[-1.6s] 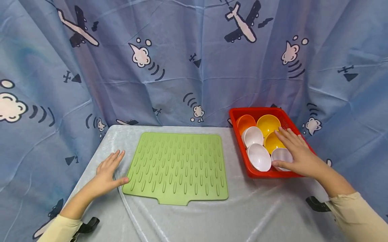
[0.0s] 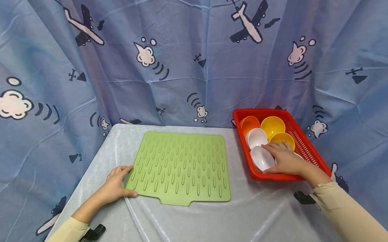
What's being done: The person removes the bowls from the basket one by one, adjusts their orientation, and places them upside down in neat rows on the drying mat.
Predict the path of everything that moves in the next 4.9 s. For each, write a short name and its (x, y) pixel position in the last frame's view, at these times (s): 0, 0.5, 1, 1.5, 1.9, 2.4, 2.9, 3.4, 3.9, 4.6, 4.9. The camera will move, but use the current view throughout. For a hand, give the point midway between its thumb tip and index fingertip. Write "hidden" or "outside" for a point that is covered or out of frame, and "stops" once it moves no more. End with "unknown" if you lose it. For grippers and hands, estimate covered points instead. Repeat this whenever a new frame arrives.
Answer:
white bowl: (263, 158) (263, 155) (269, 145) (253, 145) (234, 153) (217, 162) (212, 165) (210, 167) (206, 169) (197, 162) (198, 164)
left hand: (143, 179) (142, 179) (142, 180) (143, 179) (142, 179) (147, 167) (176, 156) (195, 165) (201, 170) (197, 165) (197, 168)
right hand: (267, 159) (268, 154) (274, 145) (258, 145) (240, 152) (223, 162) (218, 165) (215, 167) (212, 169) (217, 159) (215, 163)

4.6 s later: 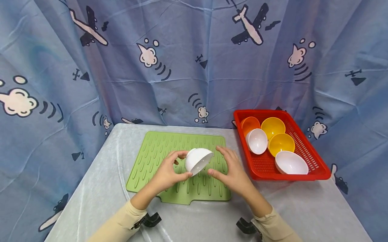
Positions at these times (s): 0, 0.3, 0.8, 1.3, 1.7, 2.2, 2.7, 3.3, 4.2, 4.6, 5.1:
white bowl: (198, 161) (199, 163) (200, 163) (195, 160) (180, 146) (163, 136) (158, 138) (157, 139) stops
left hand: (198, 164) (198, 167) (197, 164) (192, 160) (178, 147) (163, 137) (158, 139) (158, 141) (162, 135) stops
right hand: (218, 159) (216, 162) (214, 163) (209, 161) (194, 147) (176, 137) (171, 138) (170, 140) (170, 142) (175, 134) (207, 121)

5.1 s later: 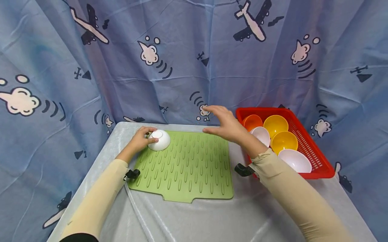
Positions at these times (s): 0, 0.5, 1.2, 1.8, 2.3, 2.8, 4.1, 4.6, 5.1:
white bowl: (261, 136) (261, 136) (261, 136) (258, 138) (258, 130) (268, 119) (213, 159) (208, 166) (208, 166)
left hand: (164, 135) (164, 135) (164, 135) (164, 135) (164, 135) (164, 135) (164, 135) (164, 130) (190, 152)
right hand: (209, 120) (253, 121) (266, 136) (264, 140) (264, 131) (273, 119) (219, 158) (213, 165) (213, 166)

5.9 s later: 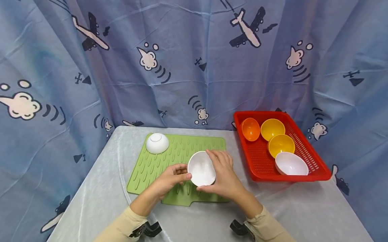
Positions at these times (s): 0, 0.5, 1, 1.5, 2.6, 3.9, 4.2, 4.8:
white bowl: (202, 169) (195, 164) (197, 167) (196, 165) (164, 162) (150, 170) stops
left hand: (198, 171) (194, 168) (196, 172) (191, 165) (163, 163) (152, 165) (157, 163) (157, 164)
right hand: (208, 169) (216, 159) (212, 165) (211, 165) (179, 162) (164, 168) (164, 168) (179, 154)

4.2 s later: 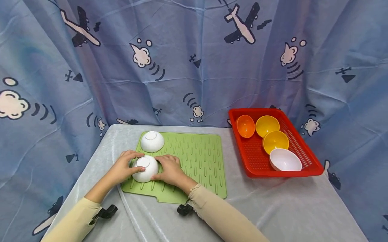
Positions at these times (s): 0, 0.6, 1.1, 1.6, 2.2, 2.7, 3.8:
orange bowl: (246, 126) (246, 126) (246, 126) (246, 126) (245, 125) (245, 124) (233, 129)
right hand: (160, 167) (174, 153) (230, 115) (249, 121) (251, 127) (251, 126) (239, 130)

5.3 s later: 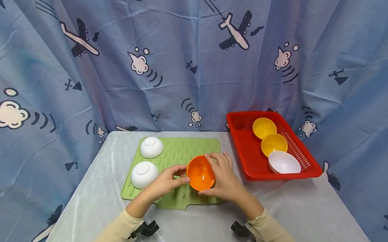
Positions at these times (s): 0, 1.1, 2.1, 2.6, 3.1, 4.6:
orange bowl: (201, 173) (193, 168) (194, 171) (193, 169) (187, 160) (180, 140)
left hand: (197, 174) (194, 172) (191, 172) (189, 169) (185, 159) (179, 139)
right hand: (208, 174) (208, 166) (207, 171) (207, 168) (201, 159) (192, 141)

